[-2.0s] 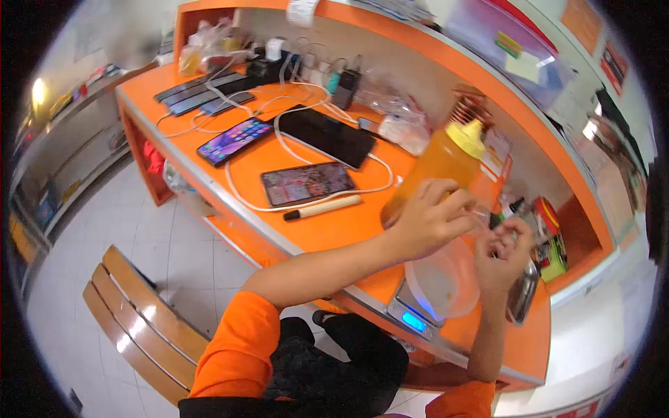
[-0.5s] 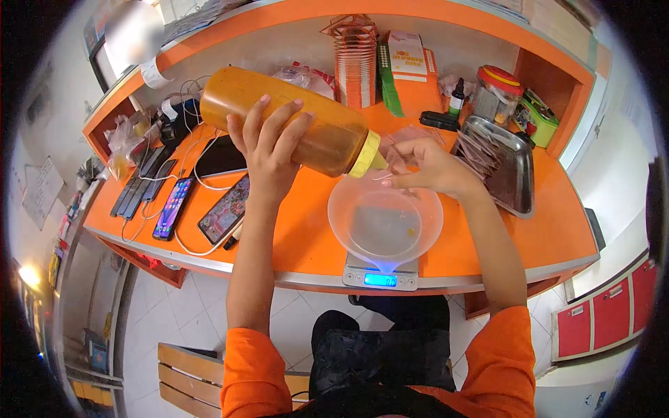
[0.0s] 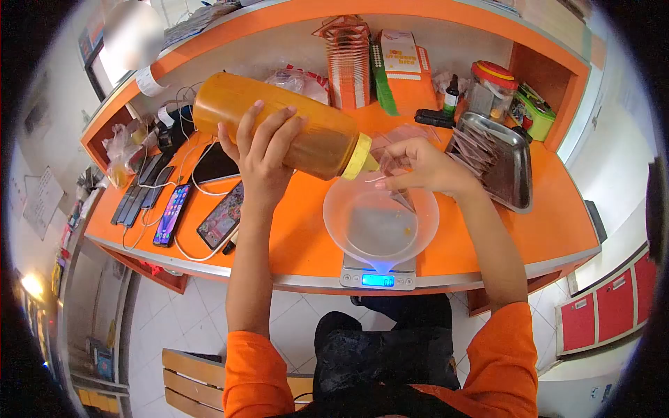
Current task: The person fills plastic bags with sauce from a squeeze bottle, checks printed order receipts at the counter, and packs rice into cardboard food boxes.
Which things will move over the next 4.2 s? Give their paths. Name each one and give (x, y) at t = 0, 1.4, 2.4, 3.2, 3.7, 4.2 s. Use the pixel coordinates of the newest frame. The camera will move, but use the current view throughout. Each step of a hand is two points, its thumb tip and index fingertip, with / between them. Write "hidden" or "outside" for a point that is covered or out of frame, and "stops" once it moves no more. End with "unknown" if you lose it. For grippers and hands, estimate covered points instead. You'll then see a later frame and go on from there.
sauce squeeze bottle with yellow cap: (282, 125) (295, 132) stops
small clear plastic sauce bag: (395, 185) (354, 253) (376, 173) (469, 83) hidden hidden
left hand: (292, 139)/(301, 117) (295, 126)/(254, 107) (348, 164)/(324, 136) (274, 182)/(266, 166) (143, 298)/(148, 298) (105, 261)/(112, 264)
right hand: (381, 191)/(382, 178) (371, 286)/(322, 208) (370, 161)/(367, 155) (478, 80)/(477, 82) (480, 60)/(484, 58) (108, 128)/(111, 124)

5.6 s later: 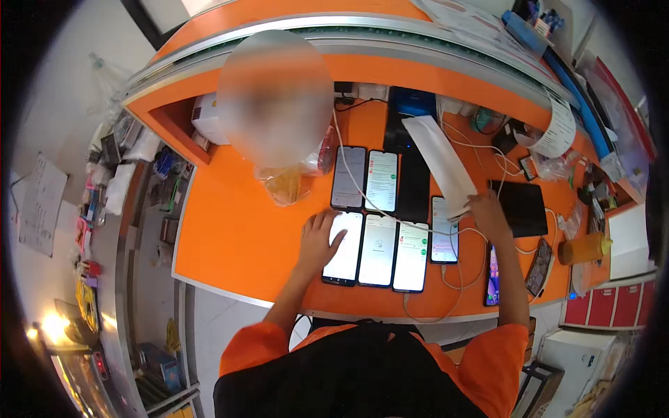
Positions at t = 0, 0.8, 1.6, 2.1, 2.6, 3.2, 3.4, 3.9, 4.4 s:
printed order receipt: (431, 146) (437, 109) (379, 31) (356, 63) (378, 64) (371, 61) stops
printed order receipt: (454, 188) (404, 168) (293, 196) (487, 267) (492, 265) (495, 267) (494, 269) (385, 252) (269, 347)
left hand: (343, 230)/(338, 214) (419, 111)/(382, 53) (402, 22)/outside (362, 67)/(355, 39) (368, 60)/(355, 43) (338, 177)/(341, 160) (339, 178)/(340, 161) (370, 274)/(361, 235) (286, 364)/(229, 335)
right hand: (472, 210)/(469, 205) (410, 187)/(434, 146) (303, 180)/(298, 176) (495, 268)/(490, 258) (505, 271)/(502, 261) (506, 275)/(503, 265) (507, 275)/(505, 265) (406, 255)/(407, 224) (291, 355)/(264, 293)

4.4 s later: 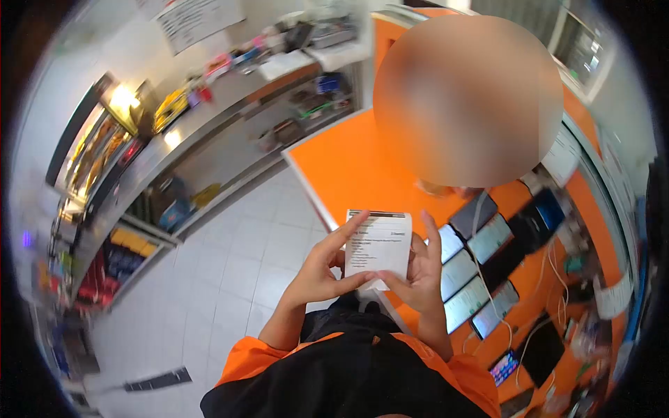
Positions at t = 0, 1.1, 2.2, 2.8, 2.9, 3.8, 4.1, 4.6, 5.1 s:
printed order receipt: (377, 249) (101, 225) (62, 194) (54, 161) (53, 162) hidden hidden hidden hidden
left hand: (370, 274)/(364, 212) (107, 238)/(93, 227) (75, 239)/(70, 236) (122, 309)/(126, 313) (120, 308)/(124, 311) (97, 300)/(99, 301) (95, 302)/(98, 305) (84, 313)/(86, 313) (61, 309)/(63, 308)
right hand: (381, 271)/(418, 212) (109, 235)/(98, 215) (61, 190)/(60, 189) (53, 157)/(52, 156) (52, 160)/(51, 158) (43, 181)/(44, 176) (45, 222)/(44, 218) (56, 293)/(55, 292) (52, 286)/(52, 285)

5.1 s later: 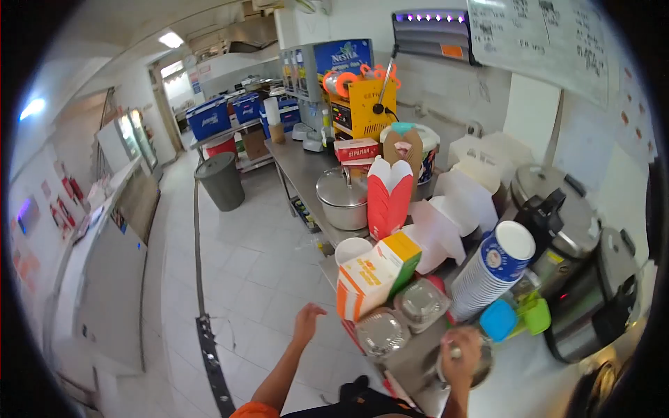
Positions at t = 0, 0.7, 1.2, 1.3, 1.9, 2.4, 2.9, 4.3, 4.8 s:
stack of brown cardboard food boxes: (402, 152) (408, 154) (403, 160) (403, 158) (395, 151) (377, 134) (377, 134) (406, 169) (431, 175)
brown cardboard food box: hidden hidden hidden hidden (394, 130) (402, 92) (397, 98) outside (521, 391)
brown cardboard food box: hidden hidden hidden hidden hidden (410, 103) (403, 108) outside (515, 401)
left hand: (314, 305)/(321, 310) (424, 148)/(418, 145) (417, 157)/(418, 158) (415, 155)/(416, 156) (412, 131)/(406, 133) (405, 93)/(414, 102) (399, 111)/(411, 98) (405, 141)/(404, 139) (429, 171)/(429, 172)
right hand: (446, 339)/(450, 337) (409, 156)/(420, 145) (399, 157)/(414, 143) (399, 157)/(414, 143) (405, 165)/(420, 155) (404, 124)/(429, 88) (411, 125)/(404, 96) outside (479, 406)/outside

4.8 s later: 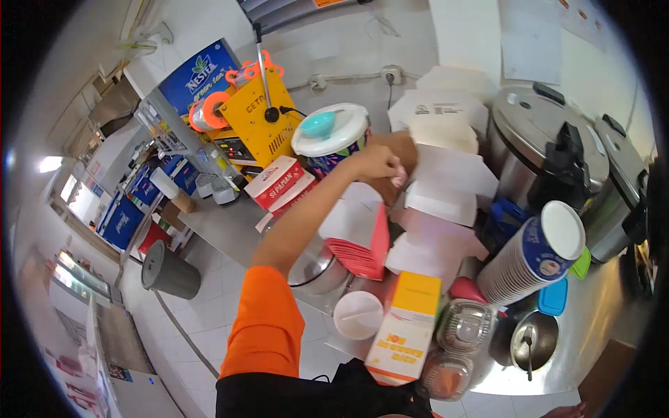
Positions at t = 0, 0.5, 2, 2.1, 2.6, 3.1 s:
stack of brown cardboard food boxes: (389, 167) hidden (326, 169) stops
brown cardboard food box: hidden hidden (554, 411) (563, 390) (613, 337) (599, 308)
brown cardboard food box: hidden hidden outside outside hidden (619, 319)

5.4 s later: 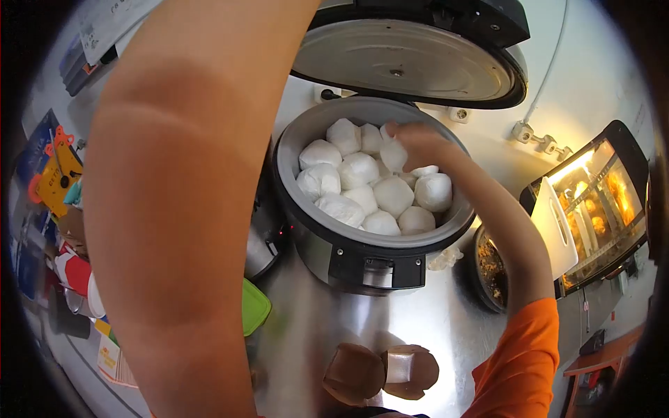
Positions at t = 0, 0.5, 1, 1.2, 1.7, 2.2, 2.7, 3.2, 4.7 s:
large steel rice cooker lid with black handle: hidden hidden hidden (430, 58) (409, 100) (382, 149) stops
wrapped white rice ball: (359, 170) (359, 170) (359, 170) (356, 174) (461, 276) (464, 402) outside outside outside

